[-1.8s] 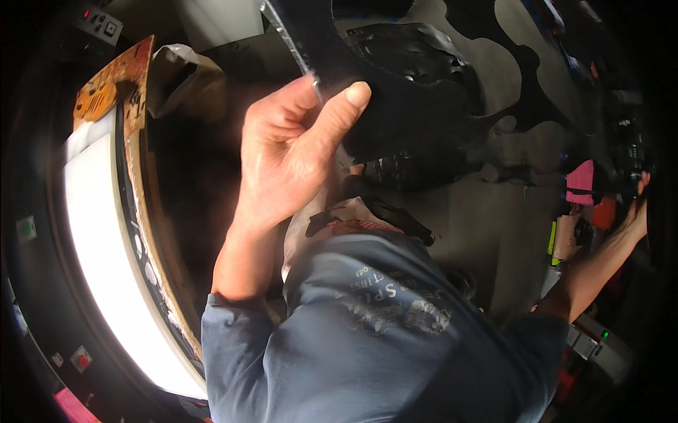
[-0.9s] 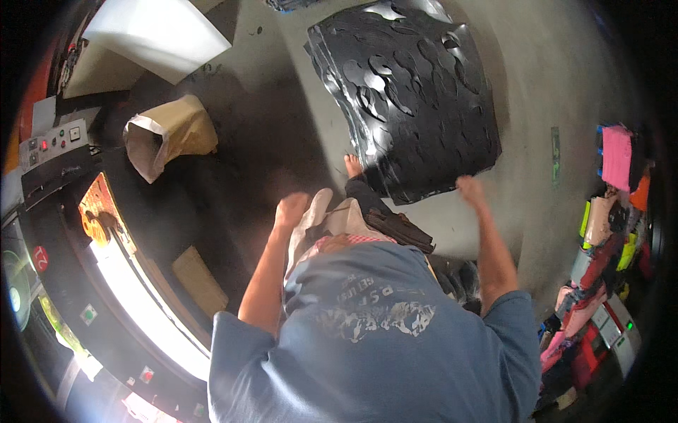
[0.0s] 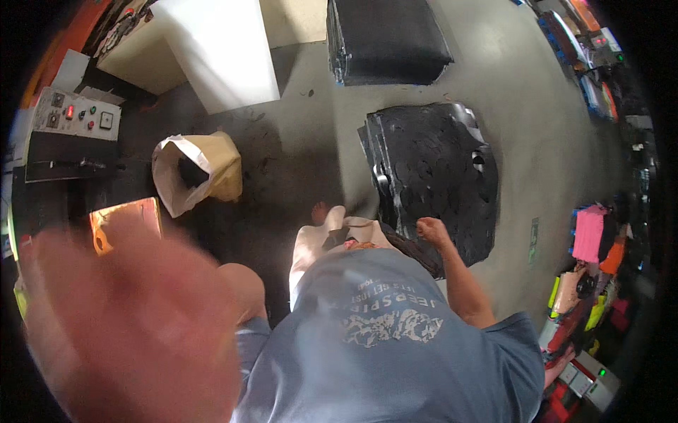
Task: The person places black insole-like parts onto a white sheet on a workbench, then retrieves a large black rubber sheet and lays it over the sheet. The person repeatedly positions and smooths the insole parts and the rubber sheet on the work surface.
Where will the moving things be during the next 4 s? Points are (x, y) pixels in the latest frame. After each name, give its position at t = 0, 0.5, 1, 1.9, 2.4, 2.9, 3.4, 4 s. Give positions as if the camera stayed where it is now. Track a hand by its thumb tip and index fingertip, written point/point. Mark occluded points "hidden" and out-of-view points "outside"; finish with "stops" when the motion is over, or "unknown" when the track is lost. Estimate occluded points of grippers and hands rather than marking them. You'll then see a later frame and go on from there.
right hand: (417, 222)/(417, 222) (406, 187)/(406, 191) (423, 110)/(419, 112) (417, 85)/(416, 92) (423, 67)/(421, 72) (396, 3)/(398, 1) outside outside

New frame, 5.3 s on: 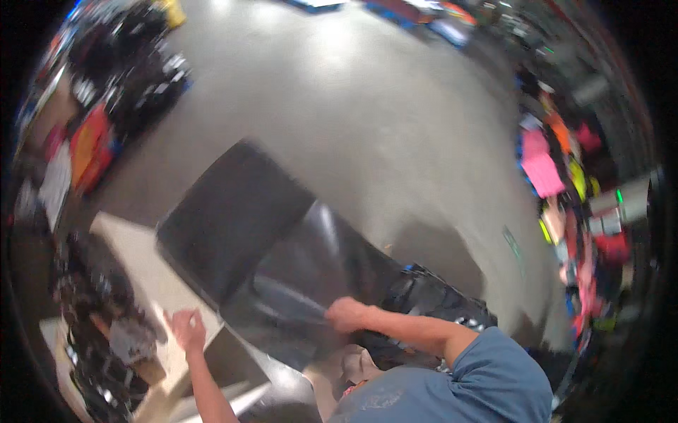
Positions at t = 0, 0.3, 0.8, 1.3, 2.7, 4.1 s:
large black rubber sheet: (302, 286) (338, 316) (331, 326) (406, 374) outside outside
left hand: (195, 312)/(194, 317) (210, 300)/(205, 297) (277, 358)/(271, 356) (330, 403)/(330, 395) outside outside
right hand: (336, 324)/(337, 320) (383, 374)/(381, 369) (392, 410)/(391, 405) (492, 381)/(496, 380) outside outside

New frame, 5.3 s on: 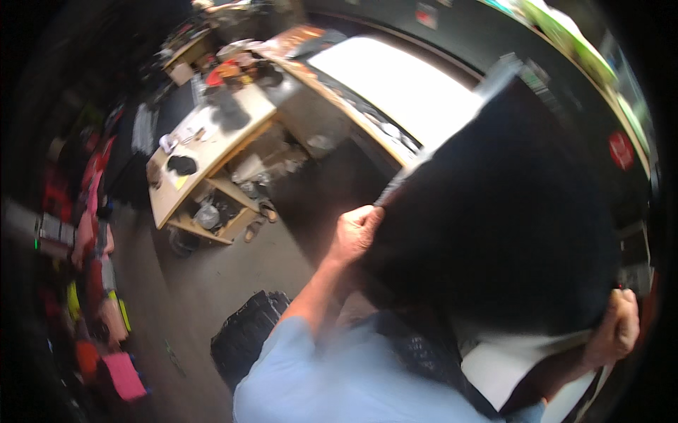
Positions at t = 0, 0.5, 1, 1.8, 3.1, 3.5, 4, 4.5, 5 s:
large black rubber sheet: (498, 227) (429, 126) (408, 134) (400, 142) (403, 120) (410, 111) (401, 113) (417, 123) (411, 110)
left hand: (379, 212)/(372, 231) (338, 168)/(346, 183) (330, 149)/(330, 163) (326, 136)/(323, 153) (321, 96)/(315, 107) (337, 77)/(333, 87) (336, 83)/(330, 82) (383, 51)/(378, 51) (366, 67)/(356, 71)
right hand: (617, 293)/(624, 292) (536, 23)/(546, 33) (478, 54)/(486, 42) (440, 124)/(445, 110) (498, 236)/(498, 247) (509, 196)/(518, 202) (485, 207)/(484, 230) (523, 166)/(527, 186) (504, 181)/(507, 195)

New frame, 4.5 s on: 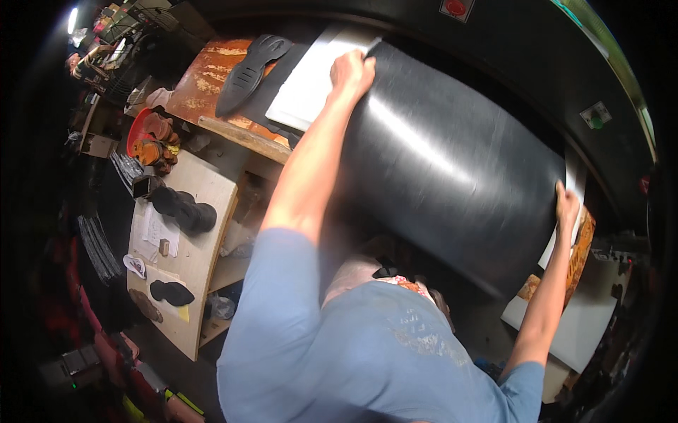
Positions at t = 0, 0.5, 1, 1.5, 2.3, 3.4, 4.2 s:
large black rubber sheet: (450, 164) (442, 150) (438, 140) (431, 145) (515, 181) (424, 138) (430, 142)
left hand: (375, 61)/(359, 57) (356, 94)/(337, 100) (353, 68)/(341, 75) (293, 106)/(281, 122) (462, 98)/(449, 102) (356, 65)/(343, 56) (361, 127)/(355, 98)
right hand: (558, 183)/(561, 201) (547, 212)/(547, 220) (547, 198)/(548, 205) (532, 170)/(533, 177) (584, 248)/(580, 256) (553, 186)/(556, 198) (558, 182)/(560, 194)

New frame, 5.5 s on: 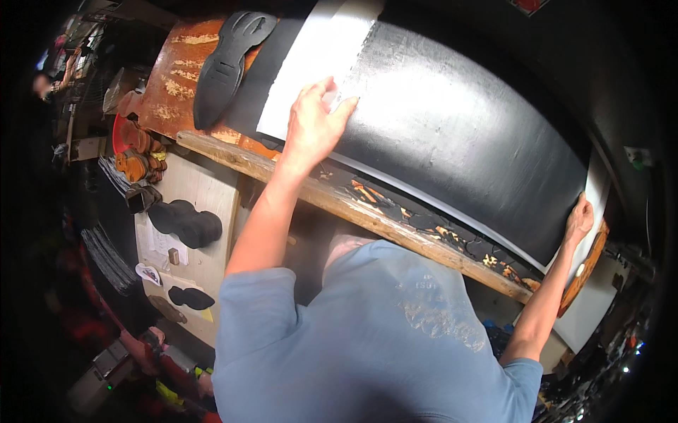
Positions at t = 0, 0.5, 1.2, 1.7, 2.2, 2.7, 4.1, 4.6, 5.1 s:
large black rubber sheet: (461, 132) (445, 116) (459, 133) (450, 134) (463, 139) stops
wooden sole-shaped cutting die: (586, 266) (586, 266) (586, 266) (586, 266) (586, 266) (586, 266) (586, 259) (558, 203) (479, 124)
left hand: (357, 102)/(336, 78) (322, 52)/(311, 52) (368, 65)/(355, 42) (485, 177)/(500, 138) (480, 169)/(498, 138) (474, 175)/(497, 148) (415, 114)/(401, 73) (431, 120)/(412, 79) (368, 110)/(358, 72)
right hand: (583, 193)/(577, 202) (568, 190)/(562, 198) (572, 181)/(577, 183) (548, 180)/(565, 175) (575, 259)/(587, 261) (565, 256)/(572, 246) (571, 275)/(583, 268) (541, 254)/(557, 221) (446, 181)/(477, 136)

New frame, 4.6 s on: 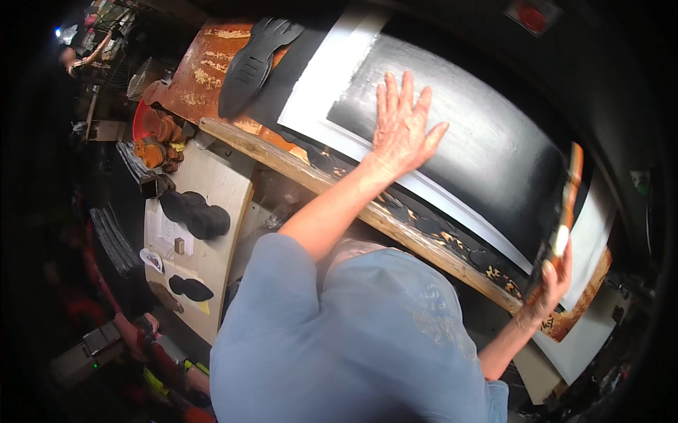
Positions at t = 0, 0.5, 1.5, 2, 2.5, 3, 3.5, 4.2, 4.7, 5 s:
wooden sole-shaped cutting die: (564, 217) (487, 132) (413, 78) (384, 93) (384, 93) (384, 93) (384, 93) (414, 72) (458, 90) (452, 94)
sliding wooden press table with white cutting board: (418, 148) (418, 148) (418, 148) (435, 168) (442, 182) (427, 176) (424, 172) (396, 123) stops
left hand: (442, 127)/(427, 87) (384, 113)/(376, 77) (357, 101)/(352, 64) (357, 184)/(354, 187) (360, 160)/(348, 165) (364, 156)/(355, 158) (369, 165)/(359, 168) (359, 93)/(363, 65) (382, 110)/(374, 72) (434, 161)/(430, 105)
right hand: (546, 266)/(562, 236) (453, 187)/(485, 144) (377, 98)/(405, 67) (551, 178)/(544, 178) (616, 283)/(601, 279) (508, 254)/(506, 260) (518, 262)/(512, 264) (374, 98)/(412, 63) (443, 107)/(459, 78) (438, 118)/(454, 88)

